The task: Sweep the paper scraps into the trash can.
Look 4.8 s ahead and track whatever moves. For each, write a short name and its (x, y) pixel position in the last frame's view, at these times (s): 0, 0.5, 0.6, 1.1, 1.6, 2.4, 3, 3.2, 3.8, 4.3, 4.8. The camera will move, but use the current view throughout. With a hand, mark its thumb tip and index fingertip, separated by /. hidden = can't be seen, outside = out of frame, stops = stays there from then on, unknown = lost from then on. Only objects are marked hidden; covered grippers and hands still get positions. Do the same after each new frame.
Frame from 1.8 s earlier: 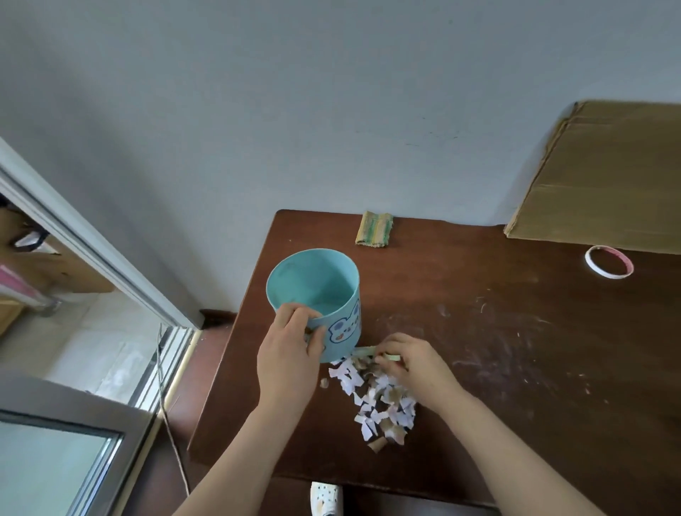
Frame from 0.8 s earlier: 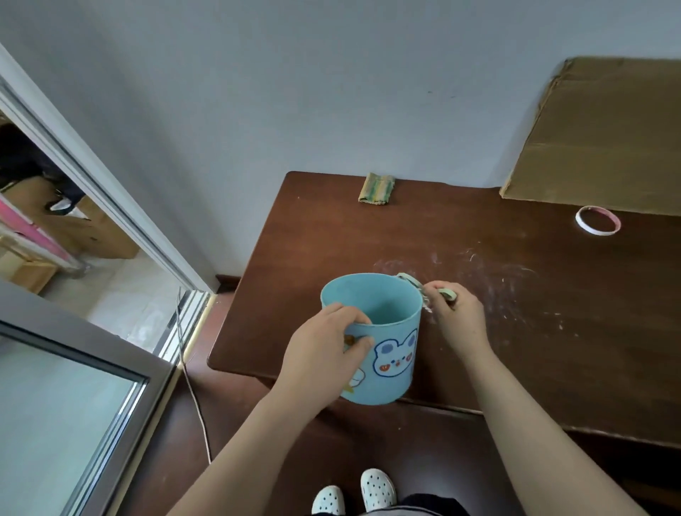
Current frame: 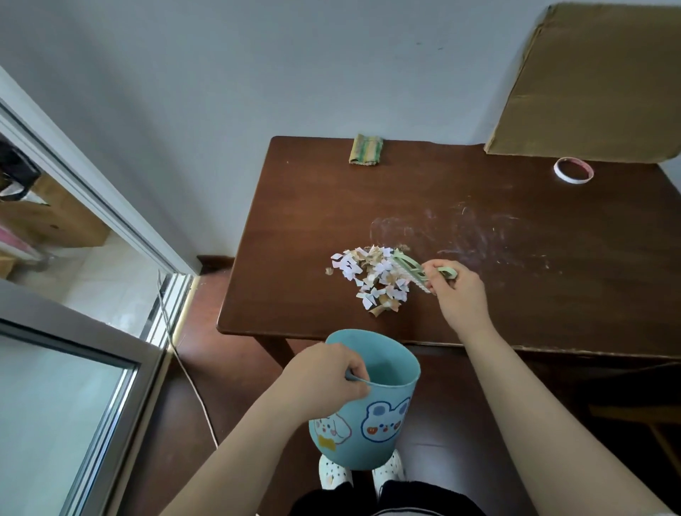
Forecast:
teal cartoon trash can: (367, 398) (379, 404) (380, 403) (384, 402) (376, 400) (370, 399) (368, 400) (363, 400) (351, 396) (337, 387) (335, 385)
small light green brush: (416, 270) (426, 287) (431, 284) (419, 302) (420, 296) (403, 312) (413, 311) (408, 307) (410, 301) (375, 317) (362, 303)
left hand: (368, 380)/(366, 385) (377, 391)/(374, 401) (377, 387)/(376, 397) (369, 391)/(369, 398) (364, 376)/(360, 387) (353, 378)/(352, 393) (357, 379)/(354, 384) (347, 383)/(345, 390) (335, 383)/(334, 385) (327, 388)/(324, 381) (328, 387)/(324, 380)
right hand: (428, 267)/(422, 265) (436, 284)/(428, 284) (440, 283)/(432, 284) (426, 310)/(419, 309) (429, 302)/(422, 304) (413, 312)/(406, 316) (420, 310)/(415, 315) (416, 308)/(411, 313) (417, 298)/(414, 304) (374, 316)/(375, 321) (367, 304)/(362, 308)

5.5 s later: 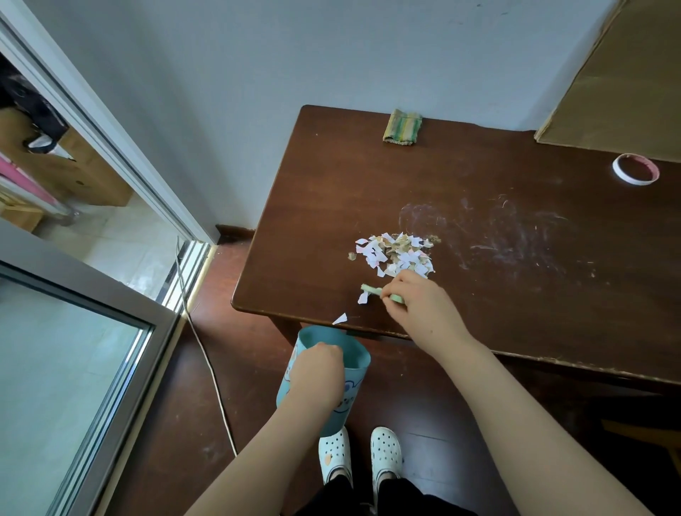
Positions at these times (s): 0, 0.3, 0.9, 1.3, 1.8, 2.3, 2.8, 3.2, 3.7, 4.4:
teal cartoon trash can: (339, 377) (336, 377) (336, 377) (352, 388) (366, 392) (370, 389) (358, 389) (336, 378) (309, 374) (308, 367)
small light green brush: (381, 294) (351, 333) (381, 286) (440, 258) (408, 286) (408, 282) (378, 304) (408, 300) (337, 330) (333, 305)
white and brown paper scraps: (395, 255) (396, 256) (391, 253) (395, 257) (381, 271) (378, 271) (372, 271) (366, 273) (357, 267) (361, 261)
left hand: (329, 372)/(327, 365) (330, 367)/(323, 355) (330, 368)/(326, 360) (346, 362)/(341, 356) (361, 351)/(362, 350) (364, 352)/(361, 351) (345, 364)/(346, 362) (326, 367)/(326, 360) (325, 360)/(327, 351) (313, 352)/(311, 343)
right hand: (386, 294)/(380, 296) (355, 333)/(349, 340) (394, 282)/(385, 284) (446, 262)/(440, 256) (418, 289)/(410, 286) (415, 284)/(407, 284) (378, 308)/(379, 307) (409, 296)/(407, 301) (334, 328)/(333, 327) (343, 306)/(337, 307)

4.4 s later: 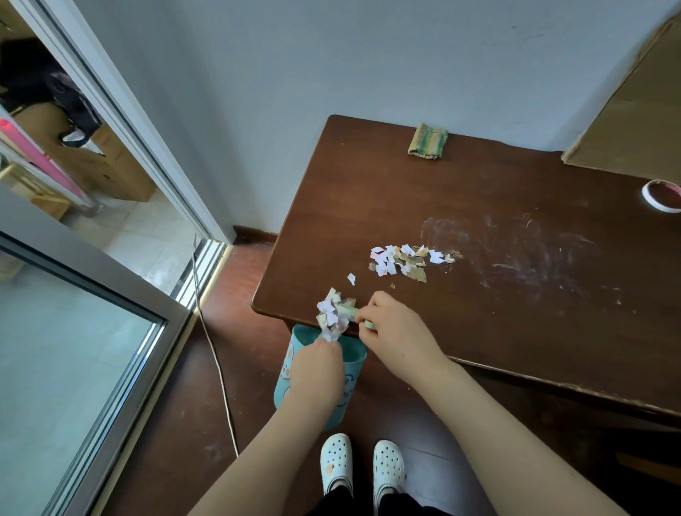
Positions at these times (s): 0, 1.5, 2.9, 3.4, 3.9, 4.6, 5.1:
teal cartoon trash can: (325, 375) (327, 376) (376, 251) (375, 223) (346, 226) stops
small light green brush: (354, 315) (353, 347) (473, 230) (459, 237) (398, 255) (431, 232) (418, 234)
white and brown paper scraps: (382, 272) (415, 261) (415, 261) (415, 261) (392, 269) (400, 267) (400, 267)
left hand: (330, 360)/(329, 351) (331, 373)/(327, 356) (384, 259)/(374, 259) (375, 245)/(367, 247) (348, 244)/(340, 248) (357, 238)/(345, 241) (356, 235)/(347, 237)
right hand: (365, 317)/(358, 317) (358, 339)/(347, 345) (494, 226)/(481, 220) (460, 243)/(455, 243) (403, 260)/(396, 245) (436, 234)/(430, 227) (422, 234)/(417, 230)

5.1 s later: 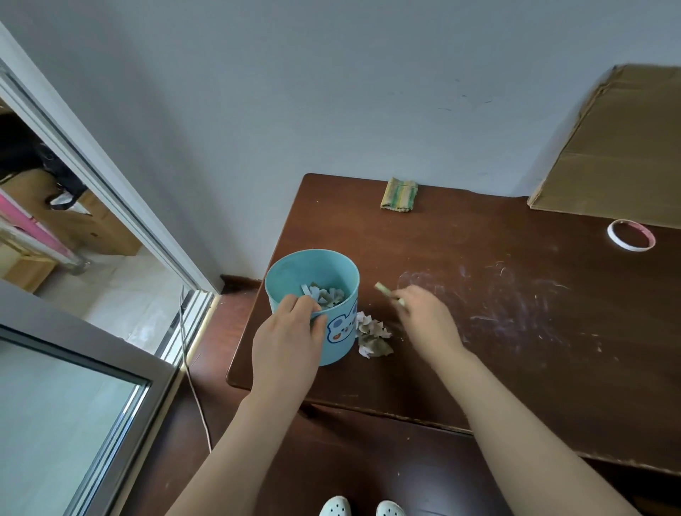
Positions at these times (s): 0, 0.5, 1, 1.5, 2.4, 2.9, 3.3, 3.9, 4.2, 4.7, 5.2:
teal cartoon trash can: (316, 304) (284, 310) (285, 316) (303, 316) (310, 327) (317, 320) (304, 311) (294, 310) (297, 320) (308, 403) (331, 460)
small light green brush: (390, 296) (347, 318) (361, 312) (395, 314) (373, 338) (379, 323) (397, 293) (352, 304) (361, 330) (382, 339) (387, 343)
white and brown paper scraps: (372, 335) (352, 341) (361, 347) (370, 356) (368, 370) (367, 368) (358, 364) (354, 362) (353, 371) (353, 418) (353, 418)
left hand: (323, 311)/(314, 313) (289, 314)/(280, 320) (292, 315)/(283, 315) (312, 316)/(302, 315) (320, 327)/(309, 327) (325, 321)/(315, 321) (313, 313)/(302, 313) (300, 312)/(293, 313) (305, 317)/(296, 316) (316, 386)/(308, 388) (339, 444)/(331, 438)
right hand: (393, 297)/(389, 292) (353, 331)/(343, 326) (372, 320)/(361, 314) (403, 317)/(395, 316) (377, 336)/(370, 330) (380, 321)/(376, 319) (403, 292)/(395, 292) (356, 311)/(349, 306) (367, 331)/(357, 331) (390, 341)/(380, 341) (399, 345)/(391, 343)

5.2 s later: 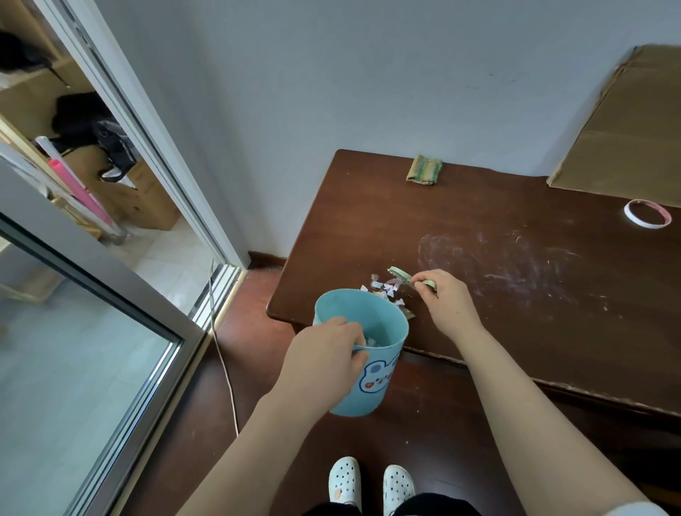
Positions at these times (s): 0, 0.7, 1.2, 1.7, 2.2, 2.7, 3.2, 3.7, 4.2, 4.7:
teal cartoon trash can: (362, 348) (357, 386) (353, 391) (348, 395) (348, 387) (348, 388) (338, 378) (335, 376) stops
small light green brush: (410, 279) (418, 296) (410, 296) (415, 304) (406, 305) (395, 314) (379, 320) (359, 343) (334, 314) (356, 337)
white and brown paper scraps: (389, 293) (389, 293) (389, 293) (389, 293) (376, 296) (366, 299) (356, 303) (354, 291) (356, 284) (359, 281)
left hand: (369, 335)/(362, 333) (347, 393)/(342, 392) (338, 401)/(337, 396) (341, 396)/(340, 388) (342, 389)/(342, 381) (343, 389)/(344, 380) (332, 381)/(334, 375) (332, 374)/(332, 365) (329, 371)/(331, 366) (330, 368)/(331, 360)
right hand: (420, 279)/(413, 280) (426, 285)/(418, 288) (418, 283)/(411, 286) (425, 293)/(417, 296) (410, 303)/(403, 307) (396, 309)/(391, 315) (382, 313)/(377, 319) (357, 328)/(352, 335) (333, 309)/(332, 319) (355, 317)/(352, 325)

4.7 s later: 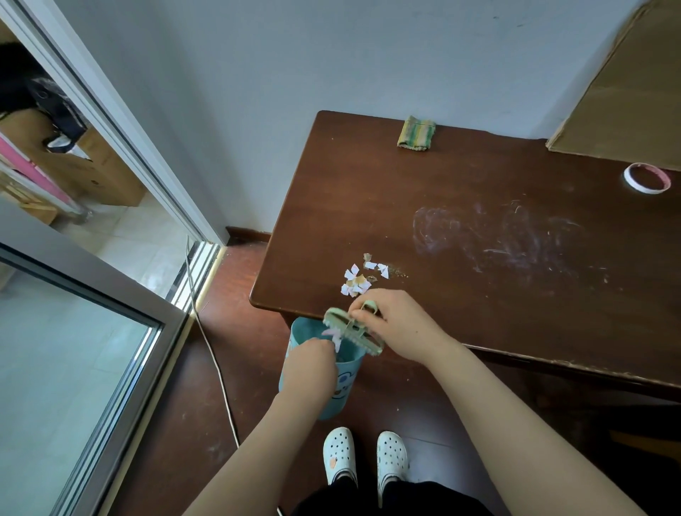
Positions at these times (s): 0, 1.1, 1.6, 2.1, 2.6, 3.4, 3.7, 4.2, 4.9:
small light green brush: (353, 330) (355, 275) (366, 300) (371, 259) (369, 250) (360, 278) (393, 264) (359, 296) (367, 283)
white and brown paper scraps: (361, 278) (353, 282) (354, 281) (360, 270) (353, 296) (345, 301) (353, 303) (341, 306) (341, 304)
right hand: (352, 308)/(349, 317) (360, 274)/(352, 277) (370, 284)/(362, 289) (380, 262)/(369, 260) (383, 256)/(373, 253) (374, 283)/(364, 285) (407, 269)/(397, 269) (367, 297)/(355, 297) (373, 284)/(365, 285)

